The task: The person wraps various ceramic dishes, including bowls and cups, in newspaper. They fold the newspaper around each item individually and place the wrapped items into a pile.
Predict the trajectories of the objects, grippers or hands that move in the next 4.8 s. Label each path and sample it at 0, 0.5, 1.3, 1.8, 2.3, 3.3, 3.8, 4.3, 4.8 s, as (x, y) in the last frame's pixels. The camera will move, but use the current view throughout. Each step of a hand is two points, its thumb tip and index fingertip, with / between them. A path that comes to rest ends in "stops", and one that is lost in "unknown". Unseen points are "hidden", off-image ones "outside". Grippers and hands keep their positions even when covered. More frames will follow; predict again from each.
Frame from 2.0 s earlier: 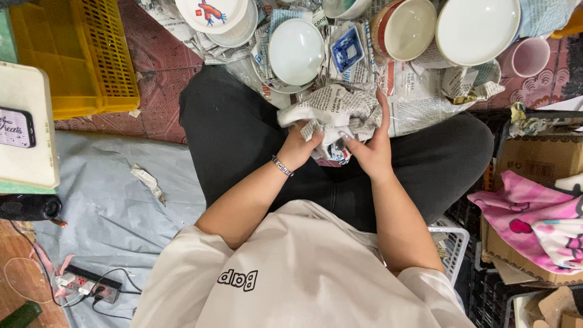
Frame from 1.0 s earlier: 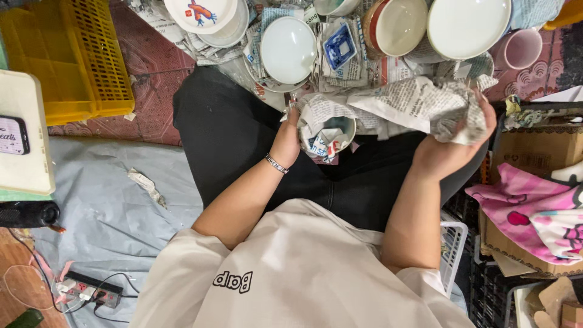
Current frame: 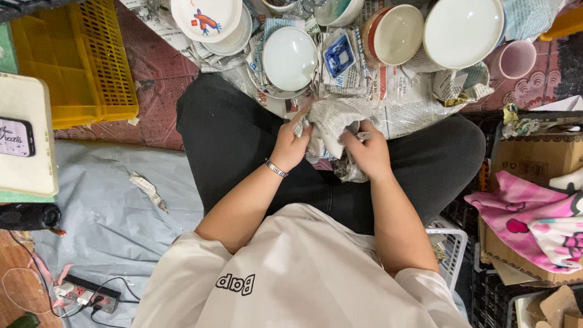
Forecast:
blue ceramic mug: (332, 120) (353, 124) (405, 95) (398, 89) stops
newspaper sheet with blue headline: (349, 169) (349, 169) (349, 169) (362, 174) (301, 201) (250, 195) (246, 197) (253, 190) (78, 316)
newspaper sheet with red masthead: (330, 126) (330, 125) (324, 117) (324, 118) (276, 160) (234, 164) (238, 160) (240, 147) (243, 143)
left hand: (309, 126)/(311, 105) (305, 118)/(308, 115) (284, 109)/(298, 105) (281, 109)/(299, 106) (240, 150)/(255, 144) (210, 230)/(202, 224) (211, 192)/(209, 177) (258, 213)/(264, 198) (277, 191)/(261, 153)
right hand: (346, 135)/(350, 133) (362, 126)/(363, 125) (417, 110)/(416, 122) (411, 140)/(395, 136) (298, 156)/(291, 142) (268, 143)/(258, 126) (263, 137)/(255, 126) (271, 121)/(266, 110) (304, 148)/(275, 174)

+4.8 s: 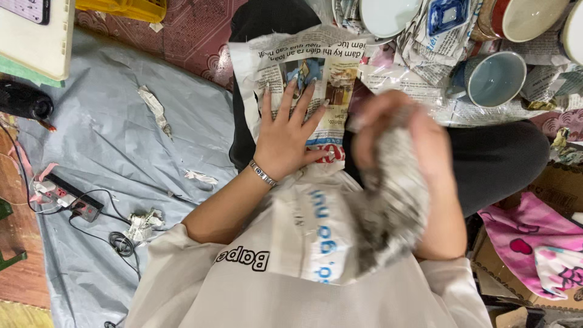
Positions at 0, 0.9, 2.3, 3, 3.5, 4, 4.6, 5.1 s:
newspaper sheet with blue headline: (369, 219) (291, 128) (293, 103) (293, 108) (304, 108) (293, 98) (293, 107) (294, 98)
newspaper sheet with red masthead: (301, 91) (278, 24) stops
left hand: (323, 154)/(321, 107) (284, 120)/(275, 77) (309, 146)/(297, 87) (278, 131)/(289, 110) (245, 139)/(269, 135) (263, 158)/(271, 147) (271, 128)/(264, 120) (252, 98)/(243, 106)
right hand: (424, 112)/(373, 131) (310, 101)/(315, 60) (321, 100)/(336, 64) (346, 115)/(328, 99) (343, 121)/(337, 106) (342, 124)/(329, 106) (333, 165)/(321, 124) (332, 118)/(329, 117)

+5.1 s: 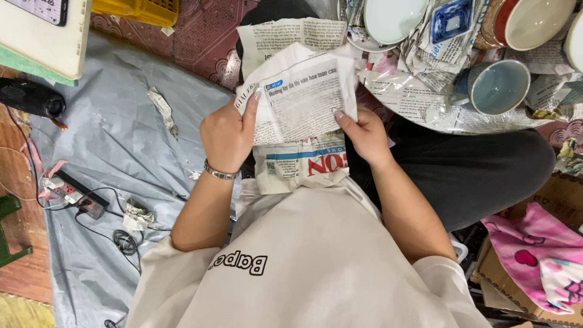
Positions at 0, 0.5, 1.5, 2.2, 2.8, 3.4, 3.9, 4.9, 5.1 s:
newspaper sheet with blue headline: (299, 98) (304, 106) (302, 111) (297, 109) (304, 114) (300, 123) (290, 114) (301, 110) (304, 108)
left hand: (257, 98)/(248, 106) (273, 98)/(262, 95) (292, 111)/(278, 85) (318, 139)/(319, 94) (309, 136)/(301, 125) (301, 138)/(297, 105) (250, 118)/(244, 96) (307, 139)/(304, 104) (306, 135)/(304, 96)
right hand: (337, 119)/(333, 118) (333, 122)/(329, 123) (330, 118)/(333, 104) (347, 101)/(346, 93) (354, 115)/(359, 77) (332, 142)/(326, 129) (309, 112)/(316, 94) (332, 136)/(336, 99) (323, 107)/(332, 83)

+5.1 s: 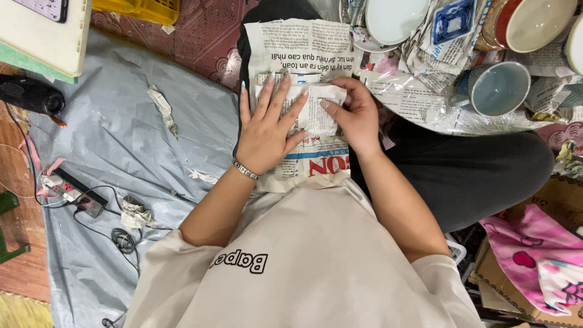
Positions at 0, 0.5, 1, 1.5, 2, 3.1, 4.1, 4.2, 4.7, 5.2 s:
newspaper sheet with blue headline: (305, 108) (306, 102) (304, 109) (297, 97) (235, 97) (254, 99) (246, 52) (247, 53) (256, 58) (268, 54)
newspaper sheet with red masthead: (301, 62) (301, 62) (301, 62) (313, 101) (304, 106) (301, 118) (312, 100) (313, 102) (321, 104) (290, 126)
left hand: (307, 134)/(305, 95) (305, 115)/(295, 77) (310, 147)/(313, 108) (272, 132)/(291, 94) (232, 133)/(247, 113) (283, 160)/(279, 133) (295, 105)/(266, 77) (295, 105)/(266, 78) (291, 108)/(280, 91) (287, 111)/(292, 90)
right hand: (324, 107)/(333, 82) (321, 112)/(344, 87) (325, 121)/(332, 93) (349, 123)/(327, 112) (338, 141)/(328, 121) (339, 136)/(333, 132) (340, 109)/(338, 103) (338, 107)/(340, 100) (341, 107)/(349, 96) (347, 115)/(349, 90)

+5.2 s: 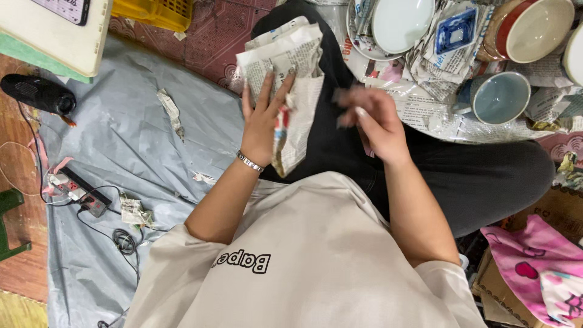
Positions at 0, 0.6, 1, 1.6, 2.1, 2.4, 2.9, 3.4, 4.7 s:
newspaper sheet with blue headline: (276, 56) (305, 62) (268, 48) (263, 52) (261, 51) (282, 68) (309, 116) (339, 123) (436, 85)
newspaper sheet with red masthead: (297, 126) (323, 141) (316, 127) (313, 133) (308, 120) (312, 120) (301, 101) (343, 103) (436, 81)
left hand: (293, 113)/(298, 93) (308, 154)/(305, 104) (305, 118)/(281, 86) (306, 134)/(282, 77) (272, 127)/(274, 89) (296, 138)/(289, 112) (318, 156)/(334, 141) (316, 134)/(296, 89) (403, 96)/(401, 71)
right hand: (352, 117)/(354, 93) (344, 136)/(327, 114) (355, 146)/(341, 126) (337, 158)/(332, 139) (322, 120)/(327, 106) (320, 120)/(335, 98) (352, 100)/(334, 99) (367, 129)/(369, 111) (428, 103)/(432, 91)

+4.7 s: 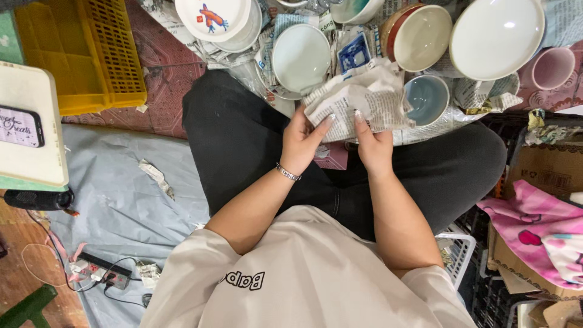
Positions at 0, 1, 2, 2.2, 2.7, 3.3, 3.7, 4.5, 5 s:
newspaper sheet with blue headline: (357, 100) (266, 115) (348, 114) (333, 120) (335, 124) (339, 110) (324, 114) (321, 114) (413, 102)
newspaper sheet with red masthead: (355, 97) (344, 120) (348, 118) (337, 125) (338, 130) (343, 112) (326, 116) (323, 116) (413, 105)
left hand: (329, 122)/(320, 99) (298, 109)/(317, 102) (305, 108)/(316, 100) (304, 111)/(315, 99) (317, 114)/(324, 115) (325, 117)/(323, 128) (296, 111)/(319, 114) (316, 118)/(285, 83) (341, 102)/(341, 82)
right hand: (357, 118)/(359, 104) (353, 124)/(355, 112) (336, 142)/(336, 125) (344, 133)/(344, 118) (326, 152)/(335, 114) (358, 119)/(369, 99) (336, 126)/(322, 115) (335, 126)/(341, 100) (401, 116)/(404, 103)

